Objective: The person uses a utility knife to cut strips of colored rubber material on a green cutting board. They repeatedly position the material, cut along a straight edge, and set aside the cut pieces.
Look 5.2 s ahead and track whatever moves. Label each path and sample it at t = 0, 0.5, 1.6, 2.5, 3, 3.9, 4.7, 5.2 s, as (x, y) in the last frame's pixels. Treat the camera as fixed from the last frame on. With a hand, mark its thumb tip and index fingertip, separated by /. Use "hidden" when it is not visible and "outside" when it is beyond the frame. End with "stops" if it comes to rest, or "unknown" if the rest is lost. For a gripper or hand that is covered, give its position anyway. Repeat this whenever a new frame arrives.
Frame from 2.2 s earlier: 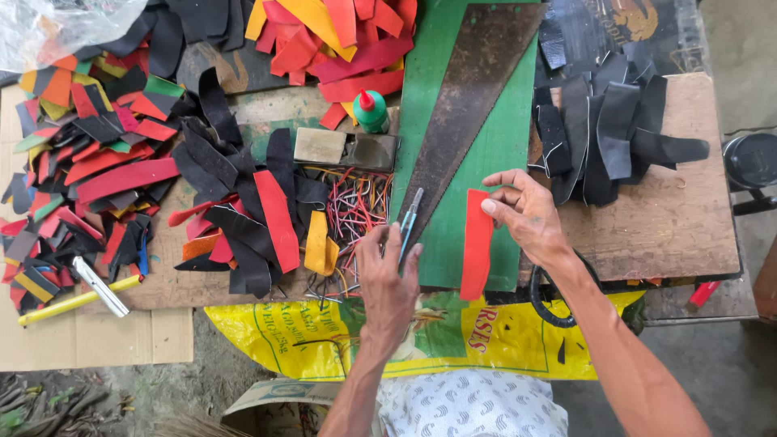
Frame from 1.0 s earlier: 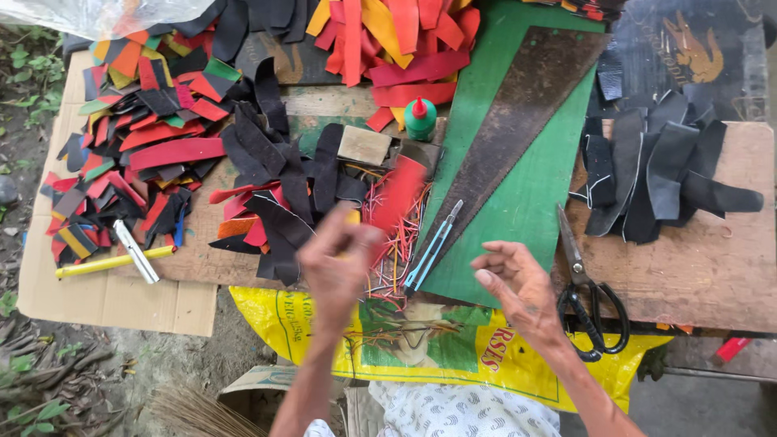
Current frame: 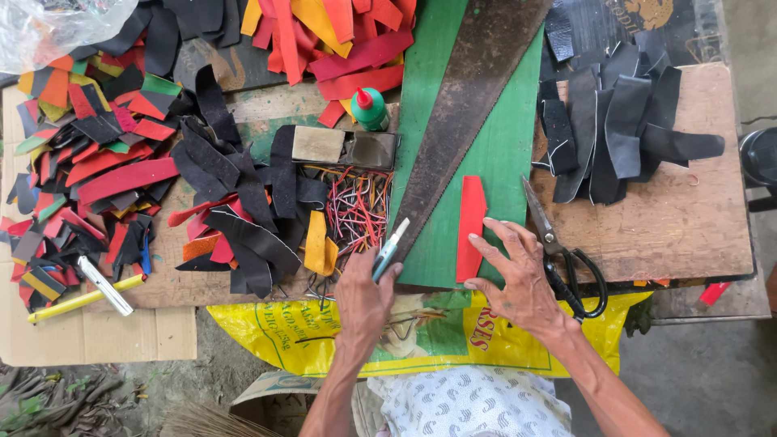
blue utility knife: (390, 250) (321, 228) (422, 301) (423, 298) (424, 298) (423, 249) (443, 224) (443, 230)
rusty saw blade: (469, 91) (454, 97) (492, 132) (493, 127) (491, 128) (489, 128) (487, 135) (485, 138)
red rubber strip: (470, 228) (464, 221) (447, 206) hidden hidden hidden hidden hidden
left hand: (398, 266)/(380, 250) (352, 243)/(355, 240) (441, 300)/(443, 300) (444, 295)/(448, 304) (443, 294)/(447, 303) (422, 249)/(428, 237) (443, 223)/(447, 217) (442, 230)/(444, 221)
right hand: (465, 286)/(471, 239) (460, 282)/(465, 232) (455, 210)/(458, 172) (455, 224)/(457, 168) (454, 239)/(457, 167) (457, 237)/(455, 191) stops

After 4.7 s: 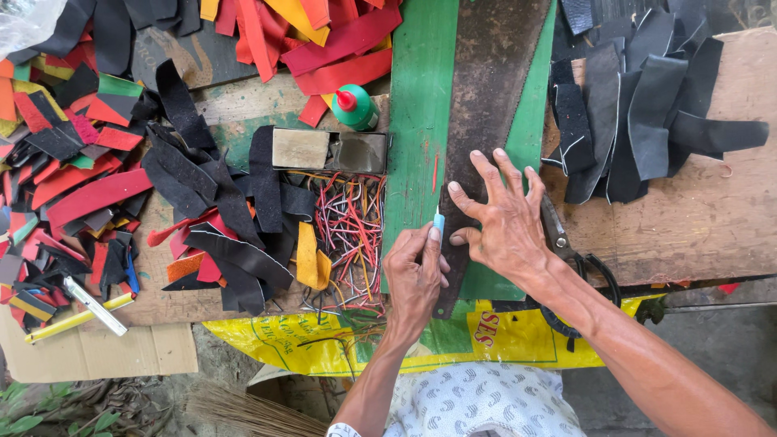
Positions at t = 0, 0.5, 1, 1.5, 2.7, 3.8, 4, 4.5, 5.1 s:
blue utility knife: (438, 226) (438, 233) (435, 284) (436, 228) (427, 264) (438, 248) (434, 289) (356, 301) (325, 284)
rusty saw blade: (487, 112) (485, 115) (483, 117) (484, 116) (486, 116) (483, 115) (484, 115) (460, 117) (456, 101)
red rubber strip: (442, 232) (442, 232) (442, 232) (442, 232) (442, 232) (442, 232) (442, 232) (442, 232) (471, 236)
left hand: (438, 233)/(442, 222) (437, 241)/(439, 229) (434, 295)/(436, 280) (434, 239)/(434, 227) (425, 277)/(425, 261) (438, 266)/(441, 257) (433, 306)/(436, 294) (376, 300)/(372, 293) (343, 281)/(335, 268)
right hand: (458, 240)/(454, 192) (458, 237)/(454, 193) (456, 238)/(454, 196) (456, 244)/(453, 193) (456, 241)/(454, 193) (455, 237)/(453, 192) (455, 237)/(452, 193) (471, 208)/(472, 174) (475, 230)/(489, 185)

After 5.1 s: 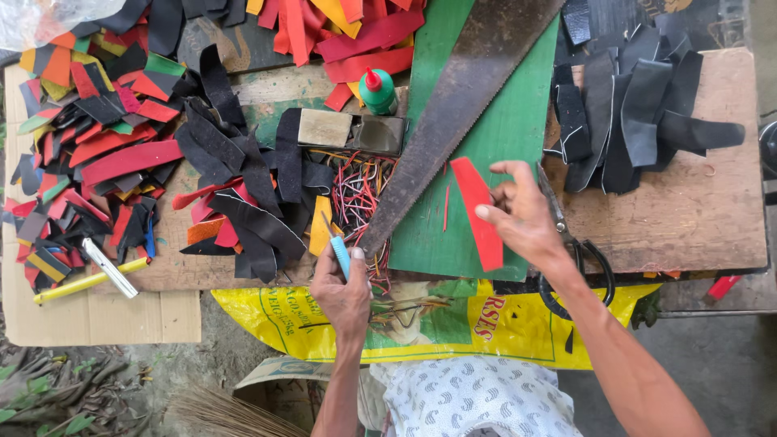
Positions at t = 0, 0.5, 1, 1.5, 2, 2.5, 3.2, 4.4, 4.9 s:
blue utility knife: (340, 252) (381, 248) (391, 263) (385, 259) (311, 247) (344, 241) (359, 170) (375, 157) (358, 150)
rusty saw blade: (467, 91) (479, 89) (481, 83) (478, 85) (462, 94) (469, 79) (479, 60) stops
red rubber strip: (477, 212) (481, 218) outside stops
left hand: (357, 250)/(350, 240) (395, 258)/(383, 242) (410, 270)/(381, 255) (402, 262)/(382, 252) (335, 238)/(339, 241) (359, 250)/(338, 233) (363, 178)/(361, 184) (370, 171)/(373, 172) (362, 164)/(361, 167)
right hand: (480, 211)/(494, 172) (479, 210)/(475, 186) (479, 203)/(481, 177) (477, 206)/(468, 175) (453, 174)/(472, 133) (441, 261)/(429, 245) (417, 152)/(409, 127) (423, 156)/(418, 133) (423, 158)/(420, 128)

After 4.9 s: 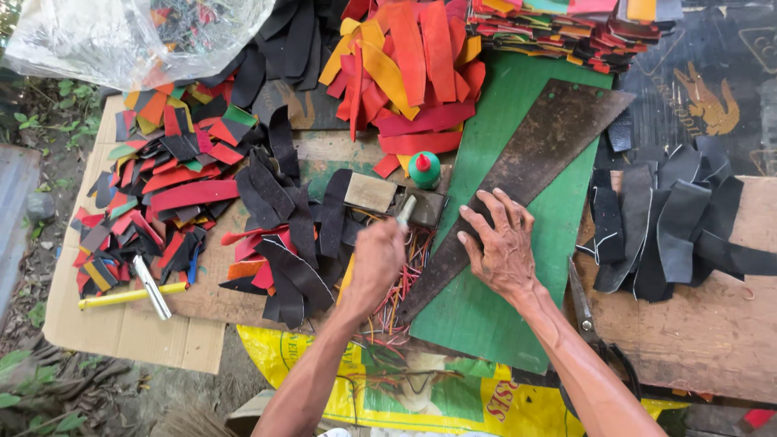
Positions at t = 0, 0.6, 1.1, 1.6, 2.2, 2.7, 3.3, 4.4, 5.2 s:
blue utility knife: (403, 218) (399, 215) (419, 231) (408, 225) (419, 237) (400, 256) (415, 262) (409, 257) (415, 254)
left hand: (404, 232)/(402, 234) (405, 227)/(398, 234) (414, 232)/(408, 242) (407, 238)/(408, 244) (412, 244)/(412, 250) (402, 232)/(416, 244) (416, 231)/(426, 248) stops

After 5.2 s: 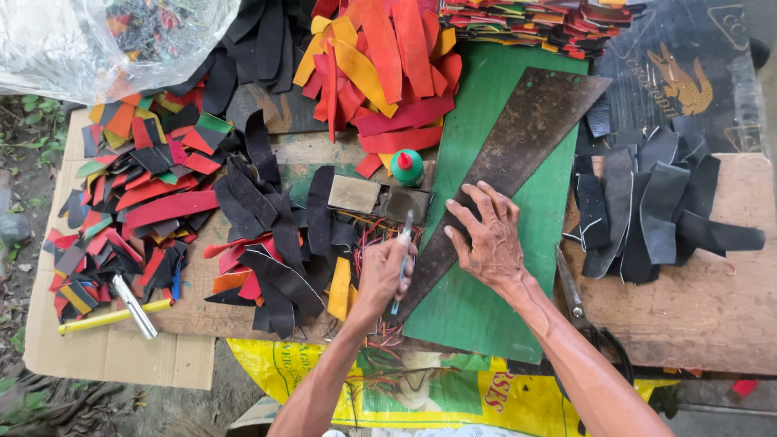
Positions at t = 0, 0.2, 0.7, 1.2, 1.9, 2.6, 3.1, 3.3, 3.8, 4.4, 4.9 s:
blue utility knife: (402, 255) (399, 261) (399, 258) (391, 247) (391, 257) (400, 255) (386, 255) (383, 230) (401, 229) (402, 231) (391, 223)
left hand: (400, 233)/(410, 251) (397, 232)/(408, 249) (401, 229)/(412, 247) (395, 225)/(407, 241) (392, 234)/(403, 249) (398, 232)/(408, 251) (389, 230)/(401, 245) (387, 229)/(385, 222) (395, 243)/(392, 246) (398, 238)/(393, 239) (391, 239)/(387, 243)

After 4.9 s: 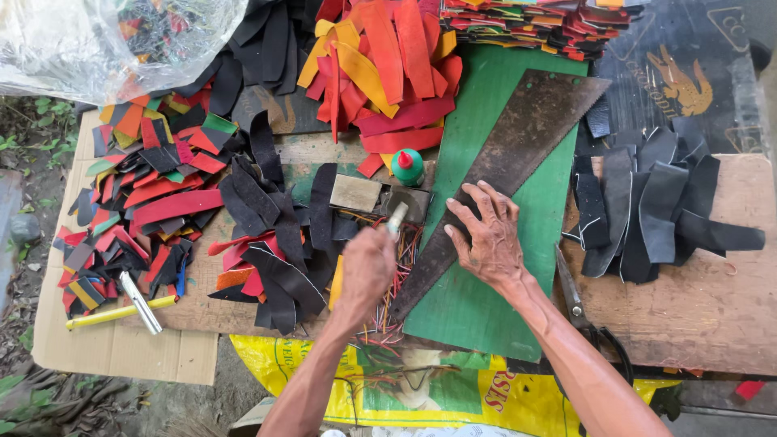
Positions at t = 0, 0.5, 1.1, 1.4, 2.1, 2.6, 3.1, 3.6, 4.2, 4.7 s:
blue utility knife: (395, 223) (398, 243) (392, 253) (386, 226) (396, 245) (362, 357) (368, 359) (351, 373) (368, 336) (369, 286)
yellow rubber strip: (336, 284) (336, 284) (336, 284) (336, 284) (336, 284) (336, 284) (336, 284) (334, 301) (495, 290) (493, 276)
left hand: (394, 240)/(391, 243) (403, 240)/(408, 260) (389, 234)/(401, 247) (387, 230)/(394, 240) (392, 223)/(405, 239) (359, 335)/(376, 338) (367, 366)/(376, 384) (344, 369)/(360, 375) (384, 333)/(372, 327) (394, 290)/(393, 291)
right hand: (450, 231)/(451, 204) (450, 232)/(451, 205) (452, 233)/(452, 206) (451, 231)/(451, 205) (451, 227)/(451, 201) (459, 219)/(453, 202) (387, 271)/(381, 266) (346, 298)/(327, 290) (501, 285)/(500, 276) (500, 292)/(511, 273)

